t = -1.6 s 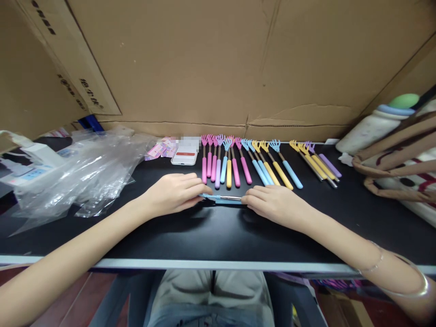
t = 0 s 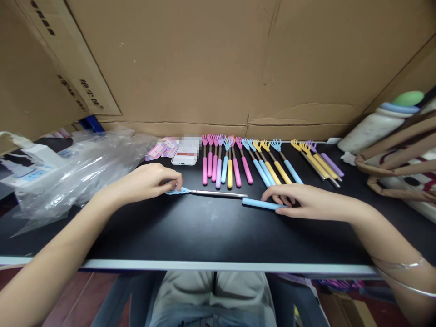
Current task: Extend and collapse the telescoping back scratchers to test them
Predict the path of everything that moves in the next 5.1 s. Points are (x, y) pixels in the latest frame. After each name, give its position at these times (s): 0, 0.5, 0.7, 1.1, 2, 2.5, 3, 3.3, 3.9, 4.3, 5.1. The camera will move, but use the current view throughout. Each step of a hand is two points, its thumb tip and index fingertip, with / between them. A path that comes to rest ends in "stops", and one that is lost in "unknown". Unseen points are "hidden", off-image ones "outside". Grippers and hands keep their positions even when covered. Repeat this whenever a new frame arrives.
blue back scratcher handle sleeve: (264, 204) (264, 204) (263, 204) (263, 203) (262, 202) (262, 202) (261, 202) (262, 202) (263, 201) (263, 196) (265, 187)
left hand: (172, 182)/(176, 190) (187, 188)/(190, 198) (189, 189)/(193, 198) (193, 187)/(199, 195) (198, 190)/(202, 191) (198, 191)/(202, 190) (195, 187)/(200, 192) (193, 188)/(199, 193) (199, 197)/(203, 193) (195, 195)/(200, 193) (195, 184)/(199, 182)

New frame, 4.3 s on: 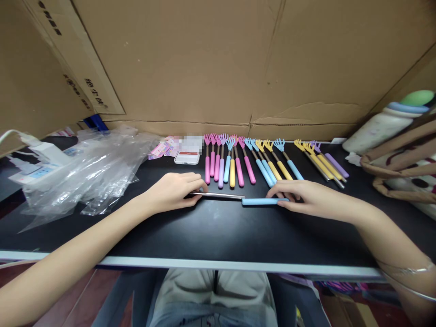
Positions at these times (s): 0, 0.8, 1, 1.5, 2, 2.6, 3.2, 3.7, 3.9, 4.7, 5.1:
blue back scratcher claw with metal shaft: (207, 194) (205, 186) (205, 182) (204, 180) (204, 179) (204, 178) (204, 180) (204, 180) (203, 180) stops
blue back scratcher handle sleeve: (266, 196) (268, 188) (267, 187) (267, 187) (267, 186) (265, 184) stops
left hand: (197, 194)/(203, 192) (198, 184)/(202, 182) (198, 181)/(200, 178) (197, 180)/(199, 177) (195, 179)/(198, 176) (195, 179)/(197, 175) (197, 180)/(196, 177) (197, 180)/(196, 177) (197, 179)/(196, 175) (195, 177)/(191, 175) (196, 178)/(190, 175)

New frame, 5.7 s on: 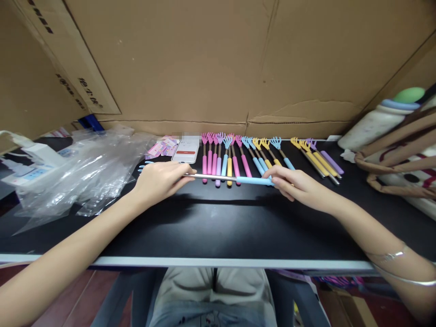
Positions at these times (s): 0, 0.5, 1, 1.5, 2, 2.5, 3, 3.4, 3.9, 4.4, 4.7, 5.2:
blue back scratcher claw with metal shaft: (198, 176) (198, 175) (200, 176) (200, 176) (200, 177) (199, 179) (197, 181) (199, 183) (202, 186) (200, 181) stops
left hand: (193, 177)/(189, 174) (193, 176)/(191, 172) (195, 178)/(196, 174) (195, 177)/(196, 173) (193, 178)/(196, 173) (193, 179)/(198, 172) (195, 181)/(191, 177) (195, 182)/(189, 183) (197, 185)/(193, 193) (195, 182)/(189, 182) stops
right hand: (272, 180)/(265, 182) (268, 178)/(264, 178) (267, 184)/(265, 180) (268, 184)/(266, 178) (267, 186)/(263, 182) (267, 190)/(261, 193) (265, 191)/(262, 198) (263, 190)/(259, 190) (267, 188)/(262, 181) (265, 188)/(260, 182) (265, 189)/(262, 185) (267, 186)/(266, 182)

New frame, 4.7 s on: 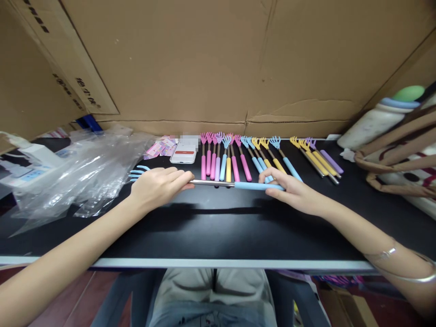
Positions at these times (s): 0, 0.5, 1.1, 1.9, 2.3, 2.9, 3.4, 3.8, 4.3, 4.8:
blue back scratcher claw with metal shaft: (196, 182) (197, 181) (204, 186) (202, 186) (200, 181) (200, 181) (200, 184) (199, 179) stops
left hand: (194, 183)/(184, 180) (196, 183)/(186, 181) (201, 187)/(196, 196) (202, 186)/(187, 188) (199, 182)/(188, 184) stops
right hand: (265, 189)/(261, 185) (266, 186)/(265, 182) (266, 187)/(264, 182) (263, 186)/(266, 204) (264, 181)/(266, 181) (264, 184)/(265, 181) (262, 186)/(264, 197) (264, 183)/(265, 179) (264, 186)/(261, 190) (262, 187)/(259, 190)

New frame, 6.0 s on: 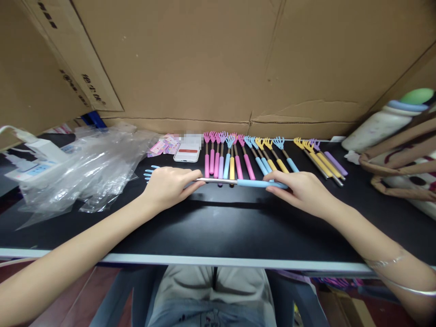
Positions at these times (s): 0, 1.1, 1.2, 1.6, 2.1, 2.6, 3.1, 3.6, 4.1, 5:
blue back scratcher handle sleeve: (262, 183) (258, 170) (258, 171) (258, 175) (258, 180) (257, 182) (260, 177) (260, 177) (258, 178) (255, 189)
left hand: (202, 180)/(195, 180) (199, 175)/(191, 176) (199, 175)/(190, 177) (199, 176)/(188, 178) (198, 178)/(184, 178) (200, 178)/(187, 179) (200, 176)/(192, 176) (199, 176)/(193, 176) (199, 176)/(192, 177) (202, 182)/(185, 180)
right hand: (267, 187)/(266, 183) (274, 176)/(272, 171) (274, 176)/(271, 172) (273, 178)/(270, 177) (272, 182)/(273, 190) (273, 178)/(282, 193) (272, 181)/(270, 183) (271, 182)/(271, 182) (270, 183)/(270, 184) (268, 192)/(272, 205)

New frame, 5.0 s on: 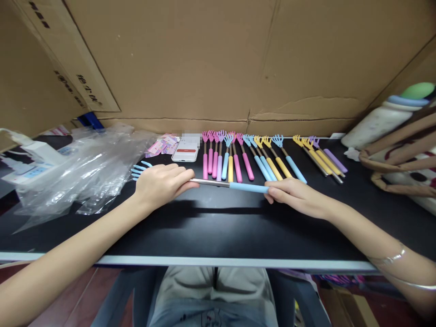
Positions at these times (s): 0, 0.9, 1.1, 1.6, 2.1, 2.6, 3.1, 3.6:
left hand: (200, 182)/(183, 180) (197, 175)/(195, 175) (192, 172)/(193, 174) (190, 170)/(191, 174) (191, 170)/(190, 174) (191, 171)/(189, 172) (192, 172)/(191, 175) (193, 178)/(194, 177)
right hand: (267, 191)/(271, 204) (267, 183)/(266, 185) (265, 185)/(265, 187) (263, 188)/(263, 189) unknown

